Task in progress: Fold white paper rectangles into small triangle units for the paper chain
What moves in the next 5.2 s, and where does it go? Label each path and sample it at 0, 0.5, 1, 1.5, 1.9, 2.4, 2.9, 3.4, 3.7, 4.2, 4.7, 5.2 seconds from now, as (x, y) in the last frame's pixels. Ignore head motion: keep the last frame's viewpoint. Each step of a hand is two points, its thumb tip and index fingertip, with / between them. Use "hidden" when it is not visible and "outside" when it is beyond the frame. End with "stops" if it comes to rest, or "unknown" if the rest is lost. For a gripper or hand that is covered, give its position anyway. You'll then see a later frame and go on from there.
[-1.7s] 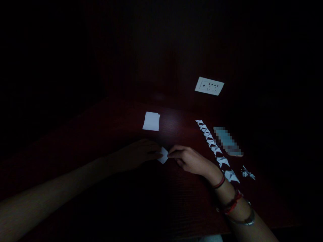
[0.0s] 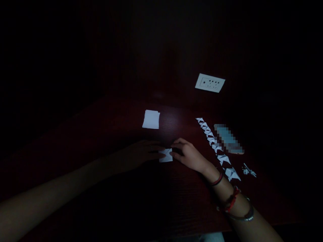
left hand: (151, 160)/(165, 158) (151, 159)/(167, 160) (150, 159)/(165, 157) (150, 160)/(165, 157) (152, 161)/(166, 159) (153, 160)/(167, 159) (151, 160)/(166, 159) (155, 159)/(167, 155) (156, 159)/(166, 156) (157, 162)/(166, 158) (157, 164)/(166, 159) (154, 162)/(167, 158)
right hand: (172, 154)/(169, 148) (175, 155)/(171, 158) (175, 159)/(169, 164) (176, 161)/(170, 167) (175, 158)/(167, 160) (177, 159)/(168, 160) (181, 160)/(174, 163) (173, 164)/(171, 161) (174, 159)/(175, 158) (175, 160)/(170, 158) (177, 159)/(174, 156) (175, 166)/(169, 162)

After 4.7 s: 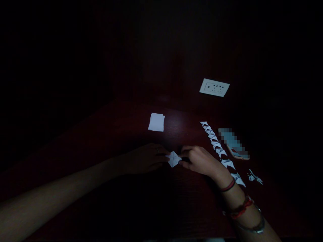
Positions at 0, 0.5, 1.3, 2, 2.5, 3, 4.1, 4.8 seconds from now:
right hand: (181, 162)/(178, 159) (179, 168)/(174, 164) (181, 163)/(180, 162) (177, 171)/(172, 169) (177, 162)/(174, 157) (179, 162)/(172, 160) (179, 160)/(171, 157) (176, 162)/(172, 154)

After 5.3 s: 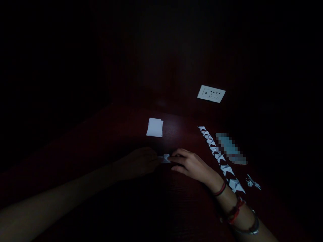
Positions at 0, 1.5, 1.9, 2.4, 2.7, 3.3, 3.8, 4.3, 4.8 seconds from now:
small folded white paper: (165, 159) (169, 168) (169, 172) (168, 173) (168, 172) (166, 168) (166, 167) (165, 162) (167, 168)
left hand: (156, 166)/(162, 163) (163, 179)/(167, 174) (159, 176)/(166, 173) (158, 176)/(167, 172) (159, 174)/(168, 167) (160, 170)/(165, 161) (161, 175)/(165, 169) (161, 157)/(161, 153) (161, 171)/(166, 168)
right hand: (172, 169)/(167, 161) (173, 167)/(167, 158) (175, 167)/(167, 169) (176, 171)/(167, 173) (175, 168)/(166, 167) (173, 169)/(170, 166) (172, 170)/(167, 170) (172, 161)/(169, 160) (172, 167)/(168, 162)

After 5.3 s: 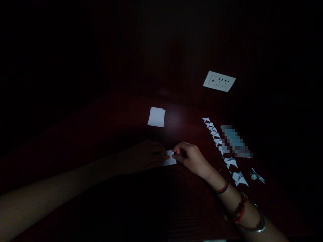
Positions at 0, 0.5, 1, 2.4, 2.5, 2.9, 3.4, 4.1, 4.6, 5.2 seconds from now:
left hand: (162, 163)/(171, 158) (161, 162)/(169, 159) (159, 161)/(169, 159) (160, 165)/(171, 159) (159, 165)/(171, 159) (159, 164)/(171, 160) (160, 164)/(171, 161) (159, 163)/(172, 161) (158, 163)/(171, 160) (159, 169)/(170, 165)
right hand: (175, 156)/(173, 153) (174, 158)/(175, 157) (176, 158)/(174, 161) (178, 163)/(177, 170) (179, 163)/(177, 170) (179, 159)/(177, 165) (179, 163)/(178, 168) (180, 162)/(173, 162) (181, 163)/(175, 166) (175, 163)/(169, 161)

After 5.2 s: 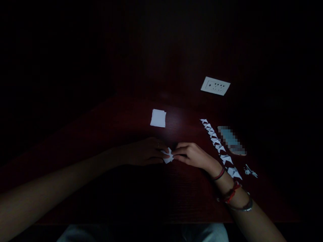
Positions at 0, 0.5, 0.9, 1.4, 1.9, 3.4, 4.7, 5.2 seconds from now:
left hand: (162, 162)/(171, 159) (162, 159)/(171, 156) (162, 160)/(171, 156) (162, 160)/(171, 155) (163, 160)/(171, 156) (164, 165)/(172, 157) (166, 161)/(174, 153) (167, 160)/(175, 154)
right hand: (175, 157)/(171, 156) (178, 153)/(173, 156) (177, 155)/(172, 155) (176, 148)/(174, 152) (177, 148)/(176, 151) (183, 152)/(177, 153) (178, 153)/(173, 152) (181, 155)/(173, 155)

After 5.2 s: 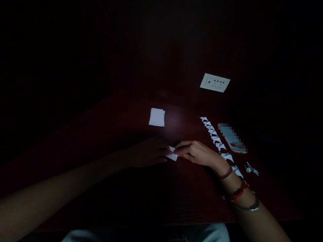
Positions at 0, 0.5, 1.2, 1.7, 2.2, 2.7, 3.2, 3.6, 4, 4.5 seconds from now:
small folded white paper: (172, 154) (172, 153) (171, 155) (171, 155) (172, 154) (173, 152) (172, 151) (171, 149) stops
left hand: (167, 161)/(175, 154) (166, 159)/(173, 153) (163, 157)/(171, 154) (163, 157)/(171, 154) (161, 155)/(171, 150) (161, 164)/(170, 156) (160, 162)/(170, 154) stops
right hand: (181, 155)/(173, 155) (186, 153)/(180, 157) (183, 156)/(171, 155) (184, 154)/(177, 156) (181, 154)/(175, 151) (179, 154)/(173, 146) (181, 156)/(174, 150) (182, 150)/(177, 145) (175, 154)/(172, 150) (174, 154)/(171, 155)

